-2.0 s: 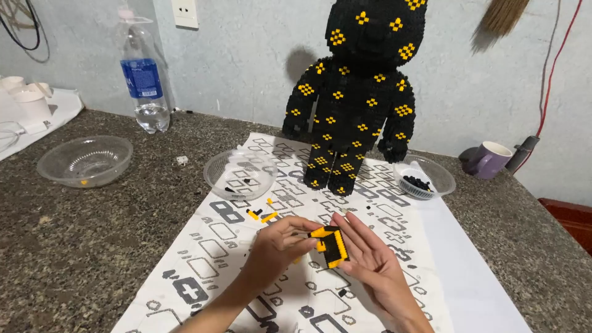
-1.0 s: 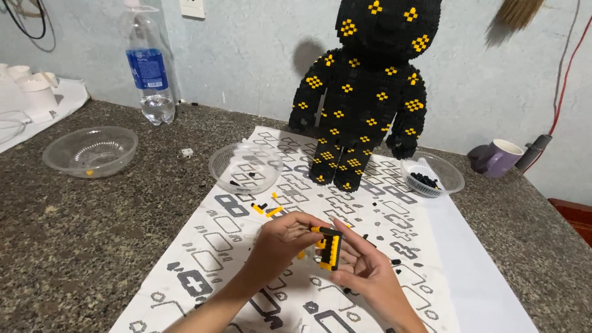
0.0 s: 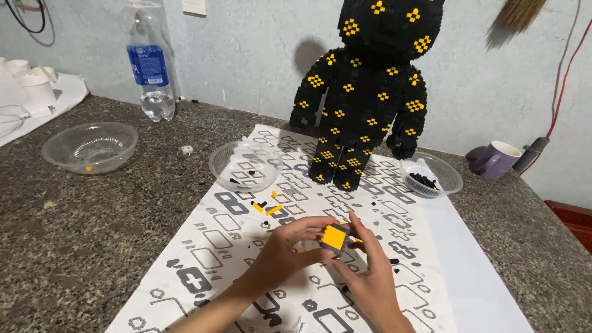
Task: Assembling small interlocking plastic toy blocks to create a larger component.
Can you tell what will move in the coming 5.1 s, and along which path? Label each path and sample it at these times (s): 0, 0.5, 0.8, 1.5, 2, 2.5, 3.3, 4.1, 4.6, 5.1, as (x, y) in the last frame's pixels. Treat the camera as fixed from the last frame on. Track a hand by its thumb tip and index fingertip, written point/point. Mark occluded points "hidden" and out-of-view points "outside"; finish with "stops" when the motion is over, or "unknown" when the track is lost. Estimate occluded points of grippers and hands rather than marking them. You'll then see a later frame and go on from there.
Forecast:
black and yellow block assembly: (334, 239) (329, 237) (334, 236) (331, 240) (330, 240) (330, 241) (332, 240) (337, 233) (357, 229) (403, 214)
left hand: (333, 255)/(334, 220) (321, 247)/(330, 214) (328, 253)/(330, 217) (331, 253)/(334, 233) (324, 249)/(334, 231) (330, 248)/(334, 233) (330, 248)/(331, 238) (325, 237)/(322, 232) (286, 202)/(289, 196) (265, 210)/(269, 210)
right hand: (329, 259)/(351, 213) (335, 251)/(343, 222) (344, 247)/(341, 229) (346, 244)/(331, 231) (346, 244)/(328, 234) (347, 245)/(330, 238) (347, 242)/(330, 234) (350, 244)/(336, 226) (362, 246)/(363, 209) (408, 227)/(407, 210)

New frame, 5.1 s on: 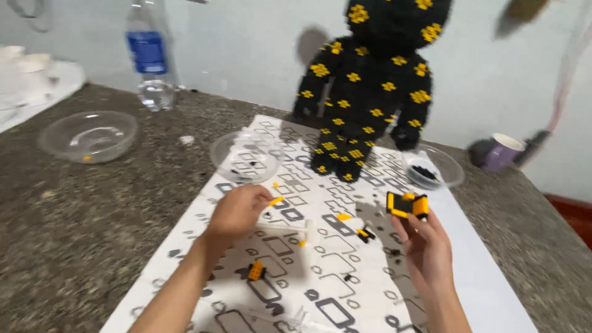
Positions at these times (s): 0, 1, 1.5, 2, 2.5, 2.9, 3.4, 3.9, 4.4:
black and yellow block assembly: (407, 205) (333, 242) (332, 248) stops
small black block piece: (369, 233) (369, 233) (343, 228) (337, 232) (337, 236) (339, 236) (336, 231) (367, 218) (336, 231)
left hand: (267, 200)/(271, 200) (318, 257)/(325, 235) (328, 237)/(333, 215) (333, 238)/(338, 227) (337, 244)/(342, 230) (334, 241)/(338, 231) (330, 226)/(335, 218) (297, 205)/(299, 197) (324, 235)/(326, 229)
right hand: (410, 218)/(410, 202) (378, 234)/(373, 221) (351, 239)/(354, 217) (340, 244)/(342, 221) (344, 241)/(344, 215) (343, 243)/(345, 214) (337, 241)/(342, 213) (367, 229)/(375, 206) (343, 241)/(349, 215)

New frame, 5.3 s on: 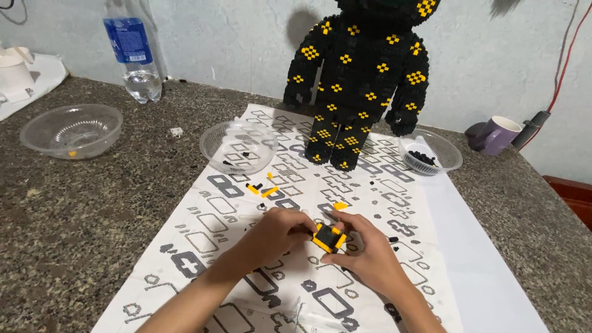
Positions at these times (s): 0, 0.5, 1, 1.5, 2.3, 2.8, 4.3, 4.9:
left hand: (307, 237)/(313, 232) (307, 235)/(314, 230) (306, 233)/(313, 233) (306, 229)/(316, 230) (308, 228)/(314, 231) (303, 226)/(308, 232) (321, 230)/(325, 233) (315, 224)/(321, 224)
right hand: (321, 260)/(330, 213) (318, 263)/(327, 216) (319, 262)/(328, 216) (322, 257)/(329, 214) (325, 257)/(332, 213) (324, 257)/(331, 214) (338, 239)/(335, 215) (335, 235)/(334, 212)

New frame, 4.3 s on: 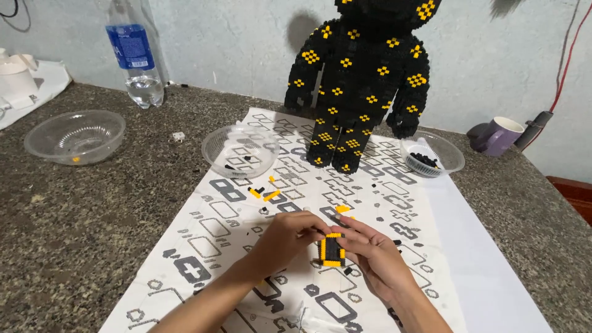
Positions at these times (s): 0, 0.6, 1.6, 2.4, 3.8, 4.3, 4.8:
black and yellow block assembly: (332, 250) (328, 247) (327, 247) (340, 245) (339, 222) stops
left hand: (323, 234)/(327, 237) (316, 228)/(323, 228) (316, 230)/(323, 230) (322, 230)/(334, 214) (330, 234)/(330, 210) (327, 231)/(326, 200) (329, 233)/(325, 203)
right hand: (339, 243)/(337, 219) (337, 239)/(335, 216) (335, 239)/(333, 218) (345, 238)/(337, 218) (346, 233)/(335, 208) stops

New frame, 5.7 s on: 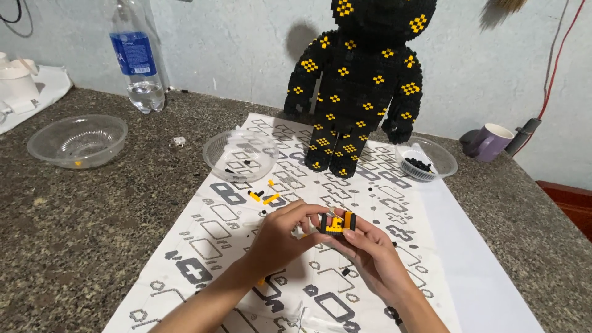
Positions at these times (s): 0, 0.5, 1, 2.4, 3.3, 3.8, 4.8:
left hand: (329, 236)/(328, 213) (328, 237)/(324, 215) (332, 242)/(326, 219) (322, 235)/(331, 231) (326, 232)/(328, 216) (328, 235)/(326, 208) (332, 241)/(332, 232)
right hand: (343, 231)/(331, 213) (344, 227)/(349, 201) (346, 235)/(355, 213) (337, 249)/(334, 217) (341, 236)/(351, 204) (340, 234)/(349, 200) (338, 241)/(344, 199)

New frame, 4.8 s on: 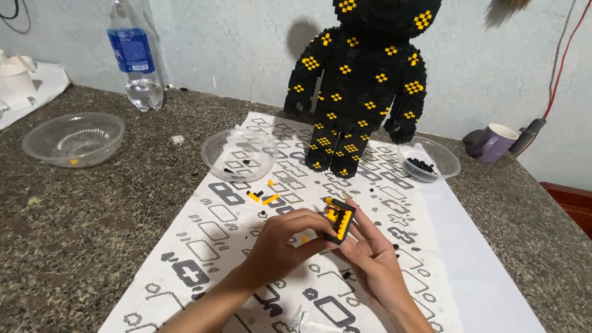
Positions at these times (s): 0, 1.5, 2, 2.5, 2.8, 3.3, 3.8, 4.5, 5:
black and yellow block assembly: (339, 220) (335, 224) (332, 225) (335, 223) (337, 220) (339, 220) (334, 217) (333, 225) (322, 235)
left hand: (334, 244)/(335, 235) (329, 245)/(327, 239) (329, 246)/(324, 243) (335, 247)/(333, 235) (331, 245)/(331, 233) (332, 242)/(321, 218) (325, 228)/(322, 207) (322, 247)/(328, 235) (294, 236)/(302, 229)
right hand: (341, 243)/(347, 200) (338, 246)/(345, 203) (337, 248)/(344, 205) (341, 242)/(346, 202) (342, 240)/(347, 201) (343, 240)/(348, 201) (330, 240)/(344, 210) (335, 248)/(337, 216) (326, 254)/(325, 230)

